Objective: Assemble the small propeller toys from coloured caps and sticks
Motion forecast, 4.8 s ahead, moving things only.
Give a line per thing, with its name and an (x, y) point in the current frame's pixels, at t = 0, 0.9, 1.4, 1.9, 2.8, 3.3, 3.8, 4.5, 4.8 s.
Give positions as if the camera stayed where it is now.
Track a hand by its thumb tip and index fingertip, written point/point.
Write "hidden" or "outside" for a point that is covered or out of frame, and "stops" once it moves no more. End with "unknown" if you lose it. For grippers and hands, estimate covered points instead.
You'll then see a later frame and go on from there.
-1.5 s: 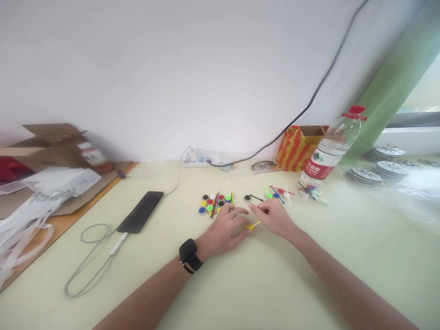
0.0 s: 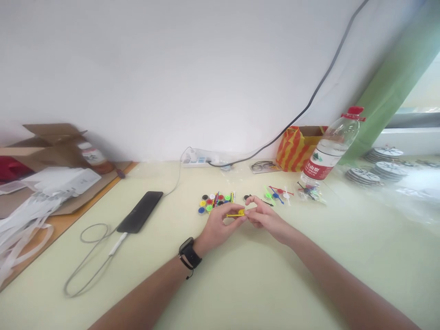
yellow stick: (237, 214) (233, 211) (238, 213) (246, 220) (243, 205) (240, 207) (241, 211) (243, 213) (243, 215)
left hand: (246, 218)/(247, 212) (243, 212)/(242, 206) (243, 217)/(239, 215) (243, 214)/(241, 209) (241, 211)/(239, 206) stops
right hand: (244, 211)/(247, 207) (245, 211)/(245, 209) (246, 209)/(247, 205) (249, 202)/(248, 194) (244, 209)/(244, 200) (256, 200)/(269, 222) (246, 210)/(242, 196) (246, 206)/(253, 215) (241, 214)/(247, 224)

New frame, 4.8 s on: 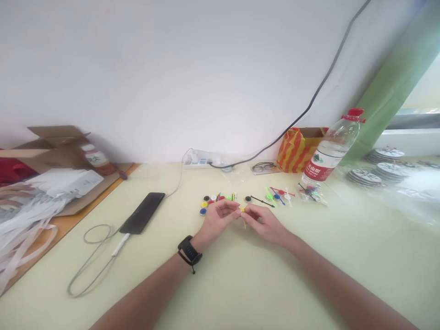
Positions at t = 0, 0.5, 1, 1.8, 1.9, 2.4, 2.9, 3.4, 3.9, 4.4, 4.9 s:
yellow cap: (243, 210) (265, 193) stops
yellow stick: (245, 216) (266, 191) hidden hidden hidden hidden hidden hidden hidden (267, 191) (267, 191)
black cap: (247, 198) (247, 198) (247, 198) (247, 198) (247, 198) (247, 198) (247, 198) (247, 198) (247, 198) (246, 221) (249, 224)
black stick: (262, 202) (262, 202) (261, 202) (260, 197) (257, 193) (254, 201) (257, 202) (258, 204) (258, 205) (252, 218) (251, 217)
left hand: (242, 213)/(240, 208) (240, 210)/(237, 200) (230, 201)/(239, 204) (235, 211)/(239, 205) (237, 213)/(240, 207) (237, 211)/(239, 209) (236, 211)/(239, 209) (236, 211)/(239, 209) (236, 212)/(239, 209) (247, 227)/(249, 219) (245, 223)/(246, 219)
right hand: (242, 215)/(248, 225) (268, 195)/(270, 198) (267, 202)/(266, 207) (265, 201)/(263, 203) (265, 200)/(261, 201) (258, 209)/(257, 209) (262, 204)/(256, 203) (263, 207)/(256, 203) (264, 207)/(254, 203) (261, 217)/(257, 221) (261, 213)/(258, 216)

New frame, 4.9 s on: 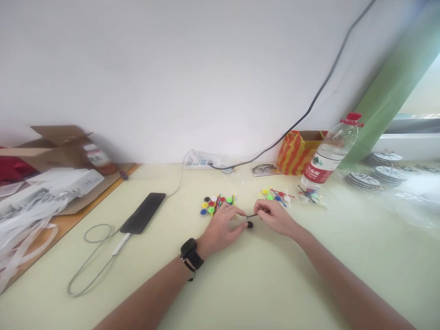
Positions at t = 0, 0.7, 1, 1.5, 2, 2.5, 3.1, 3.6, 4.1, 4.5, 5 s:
black cap: (250, 225) (247, 228) (246, 228) (241, 212) (246, 213) (241, 209) (242, 216) (246, 215) (243, 210) stops
black stick: (254, 215) (254, 206) (252, 205) (251, 195) (244, 212) (241, 212) (239, 216) (244, 222) (245, 213) stops
left hand: (245, 223)/(247, 219) (249, 234)/(251, 230) (249, 234)/(250, 228) (248, 221)/(246, 211) (245, 215)/(253, 214) (246, 215)/(248, 205) (246, 221)/(248, 214) (247, 218)/(249, 217) (244, 212)/(242, 207) stops
right hand: (261, 213)/(259, 217) (255, 208)/(256, 211) (254, 204)/(257, 210) (257, 201)/(253, 198) (249, 216)/(253, 216) (251, 212)/(250, 212) (251, 213)/(246, 208) (251, 208)/(248, 198) (252, 209)/(254, 184) (254, 204)/(268, 222) (245, 212)/(251, 222)

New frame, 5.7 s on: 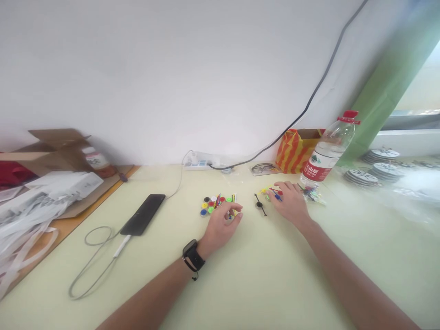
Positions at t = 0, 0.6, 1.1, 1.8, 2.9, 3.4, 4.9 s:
clear plastic bag: hidden hidden hidden (243, 156) (235, 180) (239, 192) (234, 175)
blue propeller toy: (277, 196) hidden hidden (271, 207) stops
left hand: (241, 214)/(242, 211) (241, 219)/(246, 216) (224, 183)/(224, 177) (223, 158)/(225, 150) (227, 165)/(225, 171) (237, 171)/(232, 178) (220, 153)/(221, 163)
right hand: (269, 192)/(273, 187) (262, 207)/(256, 203) (262, 194)/(258, 187) (271, 149)/(266, 153) (245, 186)/(238, 162) (245, 193)/(234, 161) (245, 169)/(250, 157)

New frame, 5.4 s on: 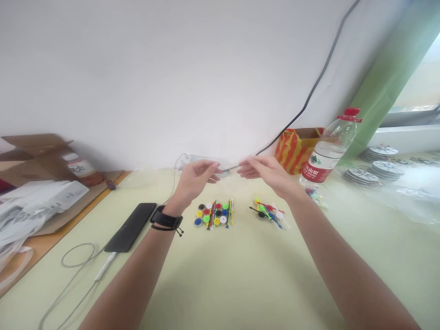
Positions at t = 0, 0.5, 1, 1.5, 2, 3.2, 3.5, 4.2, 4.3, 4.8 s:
yellow cap: (257, 201) (257, 201) (257, 201) (257, 201) (257, 201) (262, 177) (264, 170) (243, 156) (243, 157) (256, 161)
yellow stick: (258, 203) hidden hidden hidden hidden (263, 197) (264, 171) (244, 156) (244, 158) (254, 164)
clear plastic bag: (230, 174) (237, 178) (254, 185) (256, 182) (255, 184) (233, 185) (231, 184) (234, 181) (234, 182) (230, 182)
green propeller toy: (261, 208) (261, 208) (261, 208) (261, 208) (261, 208) (266, 204) (266, 181) (243, 178) (229, 192) (222, 192)
left hand: (221, 164)/(221, 166) (231, 174)/(239, 168) (228, 171)/(248, 175) (253, 193)/(246, 160) (244, 199)/(250, 167) (235, 204)/(232, 174) (230, 203)/(229, 176) (234, 198)/(240, 176) (234, 200)/(242, 179) (230, 196)/(241, 181)
right hand: (246, 157)/(241, 167) (248, 178)/(223, 174) (284, 195)/(220, 184) (257, 173)/(229, 182) (250, 158)/(231, 187) (258, 193)/(259, 189) (265, 168)/(271, 169) (251, 158)/(256, 160) (252, 157)/(257, 159) (264, 156)/(269, 157)

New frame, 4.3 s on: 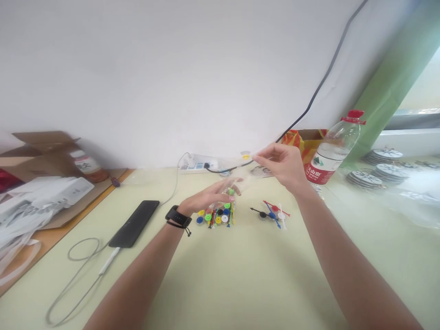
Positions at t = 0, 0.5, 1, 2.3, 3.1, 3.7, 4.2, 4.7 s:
yellow cap: (245, 157) (258, 161) (225, 185) (233, 218) stops
yellow stick: (247, 158) (257, 164) (227, 182) hidden (231, 219) stops
black cap: (263, 214) (263, 214) (263, 214) hidden (278, 148) (253, 173) (251, 175) (244, 179)
black stick: (262, 214) (262, 214) (262, 214) (267, 195) (281, 146) (253, 174) (251, 177) (243, 181)
clear plastic bag: (235, 182) (232, 182) (221, 168) (244, 205) (241, 204) stops
green propeller toy: (231, 192) (224, 190) (215, 189) (244, 214) (244, 216) (246, 213) stops
blue propeller toy: (272, 214) (272, 214) (272, 214) (277, 204) (273, 163) (256, 180) (256, 183) (248, 190)
left hand: (235, 199)/(244, 179) (232, 195)/(243, 181) (218, 179)/(235, 165) (248, 193)/(248, 196) (246, 184)/(247, 187) (239, 188)/(238, 185) (240, 190)/(247, 181) (239, 189)/(242, 177)
right hand: (254, 158)/(259, 160) (266, 157)/(270, 158) (261, 162)/(261, 167) (265, 200)/(270, 197) (282, 144)/(286, 146) (251, 174)/(259, 174) (253, 176)/(256, 179) (244, 179)/(248, 181)

